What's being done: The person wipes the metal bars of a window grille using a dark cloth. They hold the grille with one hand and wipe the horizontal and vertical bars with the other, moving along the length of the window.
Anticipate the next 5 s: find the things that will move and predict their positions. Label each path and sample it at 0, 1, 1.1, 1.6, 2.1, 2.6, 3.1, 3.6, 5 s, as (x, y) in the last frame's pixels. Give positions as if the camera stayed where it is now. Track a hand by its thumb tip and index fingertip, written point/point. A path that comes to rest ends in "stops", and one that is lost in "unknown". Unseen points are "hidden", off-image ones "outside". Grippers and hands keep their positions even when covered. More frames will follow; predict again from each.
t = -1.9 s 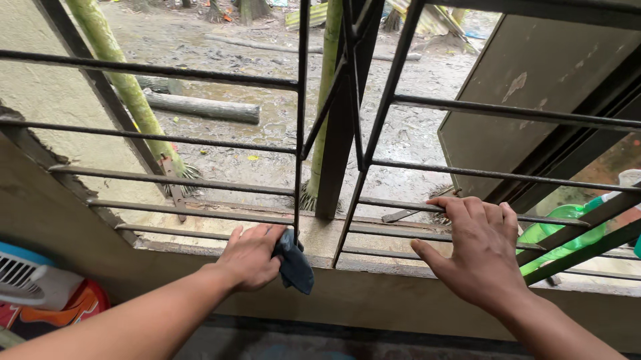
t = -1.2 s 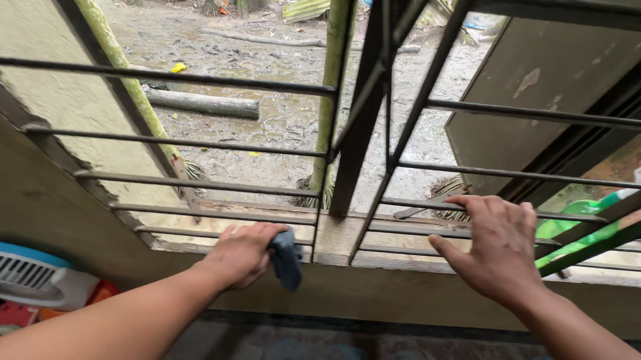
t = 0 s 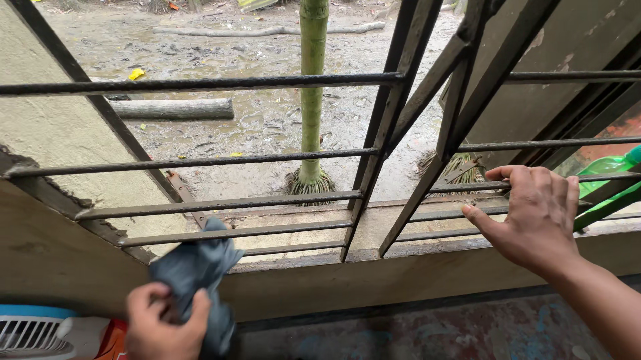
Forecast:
dark blue-gray cloth: (198, 280) (216, 256) (242, 255) (313, 237) (264, 239) (284, 235) (291, 235) (280, 227) (215, 251)
left hand: (202, 297)/(167, 295) (238, 278)/(212, 240) (247, 292)/(238, 240) (307, 276)/(317, 233) (291, 274)/(251, 236) (317, 296)/(310, 232) (325, 298)/(328, 233) (321, 281)/(310, 216) (242, 314)/(223, 249)
right hand: (464, 213)/(496, 173) (466, 210)/(499, 166) (467, 211)/(502, 167) (468, 214)/(507, 165) (467, 215)/(508, 166) (470, 215)/(511, 164) (428, 197)/(418, 183) (428, 197)/(414, 185) (433, 200)/(415, 184)

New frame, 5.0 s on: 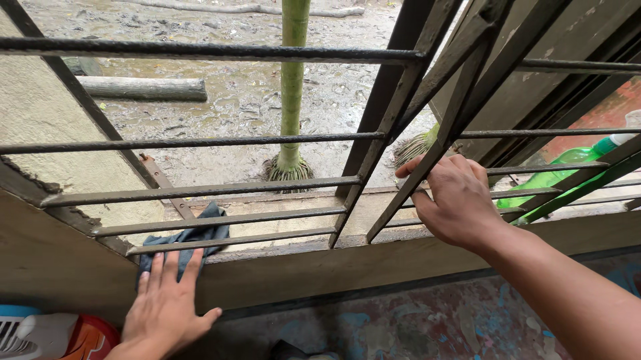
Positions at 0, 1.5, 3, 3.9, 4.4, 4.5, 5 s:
dark blue-gray cloth: (187, 245) (304, 219) (262, 223) (439, 286) (468, 266) (455, 256) (437, 246)
left hand: (218, 311)/(196, 243) (333, 286)/(324, 217) (274, 276)/(285, 219) (425, 291)/(412, 264) (474, 265)/(464, 255) (460, 260)/(445, 243) (360, 290)/(350, 261)
right hand: (419, 192)/(403, 176) (408, 198)/(399, 171) (367, 259)/(379, 177) (461, 337)/(449, 283) (472, 278)/(471, 250) (466, 268)/(474, 247) (445, 248)/(453, 233)

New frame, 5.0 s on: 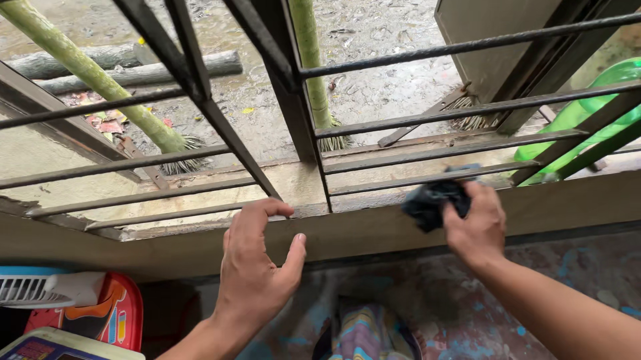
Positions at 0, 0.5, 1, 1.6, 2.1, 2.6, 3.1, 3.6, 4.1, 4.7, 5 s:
dark blue-gray cloth: (439, 199) (448, 208) (367, 204) (418, 194) (369, 190) (399, 183) (415, 184) (383, 196) (455, 173) (373, 200) (447, 177)
left hand: (299, 241)/(284, 213) (268, 227)/(232, 182) (276, 217)/(260, 180) (278, 210)/(261, 178) (284, 210)/(264, 175) (285, 211)/(266, 176) (287, 213)/(267, 173) stops
right hand: (447, 201)/(459, 184) (485, 196)/(490, 189) (358, 225)/(356, 185) (422, 211)/(416, 174) (369, 208)/(372, 172) (397, 197)/(397, 169) (400, 195)/(401, 165) (380, 211)/(368, 180) (444, 177)/(451, 155) (373, 209)/(355, 187) (441, 186)/(435, 166)

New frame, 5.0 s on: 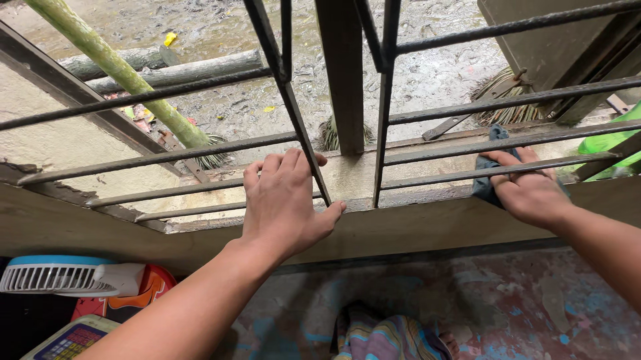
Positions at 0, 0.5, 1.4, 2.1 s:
dark blue-gray cloth: (501, 168) (407, 190) (416, 193) (411, 241)
left hand: (343, 205)/(320, 158) (344, 207)/(321, 161) (346, 205)/(323, 160) (423, 265)/(406, 203)
right hand: (494, 178)/(486, 156) (388, 208)/(373, 182) (396, 208)/(381, 180) (409, 247)/(398, 200)

